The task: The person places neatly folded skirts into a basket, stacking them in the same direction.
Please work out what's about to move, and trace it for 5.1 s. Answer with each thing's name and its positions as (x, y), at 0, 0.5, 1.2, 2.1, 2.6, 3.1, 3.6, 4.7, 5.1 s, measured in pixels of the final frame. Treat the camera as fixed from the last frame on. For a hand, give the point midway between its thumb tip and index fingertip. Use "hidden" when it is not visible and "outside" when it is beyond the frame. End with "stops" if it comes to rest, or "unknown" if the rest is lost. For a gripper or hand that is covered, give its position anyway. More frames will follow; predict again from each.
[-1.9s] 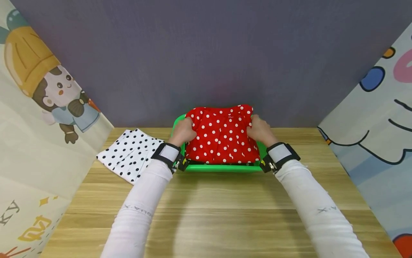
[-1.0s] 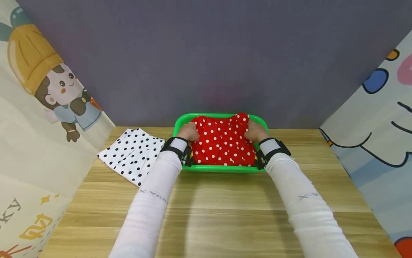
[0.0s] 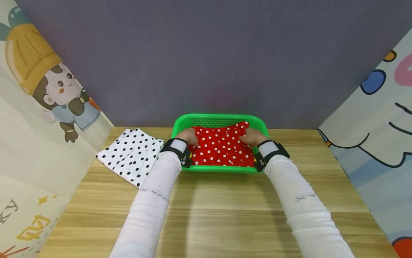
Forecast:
left hand: (196, 143) (197, 143) (195, 139) (188, 158) (182, 173) (171, 178) (159, 172) (137, 159) (138, 159)
right hand: (244, 136) (245, 139) (251, 138) (257, 159) (259, 172) (256, 186) (247, 191) (235, 198) (234, 199)

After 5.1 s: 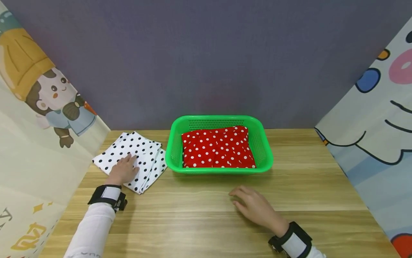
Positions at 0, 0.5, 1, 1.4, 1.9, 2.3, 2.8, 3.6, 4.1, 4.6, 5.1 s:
white skirt with black polka dots: (131, 161) (131, 165) (134, 176) (138, 185) (147, 196) (151, 200) (161, 206) (179, 210) (192, 212) (201, 212) (210, 212)
left hand: (136, 162) (135, 170) (136, 183) (140, 191) (151, 200) (154, 206) (165, 213) (181, 218) (170, 204) (170, 208) (181, 213)
right hand: (233, 201) (231, 201) (230, 203) (222, 202) (210, 203) (201, 209) (194, 216) (204, 217) (215, 217) (226, 215) (237, 213)

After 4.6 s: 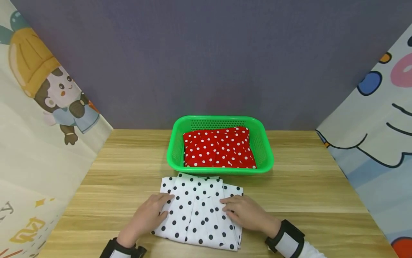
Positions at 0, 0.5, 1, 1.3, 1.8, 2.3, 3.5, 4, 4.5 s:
white skirt with black polka dots: (201, 211) (210, 212) (218, 211) (221, 211) (221, 211) (221, 211) (221, 211) (221, 212) (221, 214)
left hand: (171, 206) (182, 212) (189, 211) (192, 211) (192, 207) (189, 201) (188, 202) (188, 206) (187, 207)
right hand: (226, 215) (237, 213) (245, 212) (248, 211) (249, 209) (254, 200) (257, 203) (257, 202) (257, 206)

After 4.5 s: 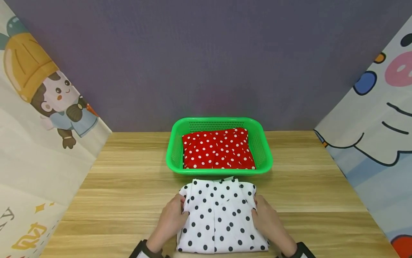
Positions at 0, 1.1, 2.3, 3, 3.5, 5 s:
white skirt with black polka dots: (221, 216) (223, 209) (222, 196) (222, 181) (221, 169) (219, 138)
left hand: (187, 209) (187, 203) (187, 191) (187, 176) (187, 164) (188, 130)
right hand: (257, 207) (263, 204) (262, 192) (260, 175) (258, 162) (252, 130)

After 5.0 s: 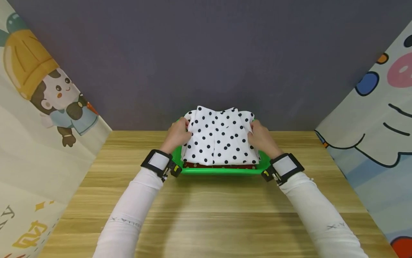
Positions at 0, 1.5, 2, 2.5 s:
white skirt with black polka dots: (220, 138) (219, 146) stops
left hand: (189, 130) (192, 135) (192, 138) (191, 143)
right hand: (253, 130) (249, 135) (250, 137) (248, 143)

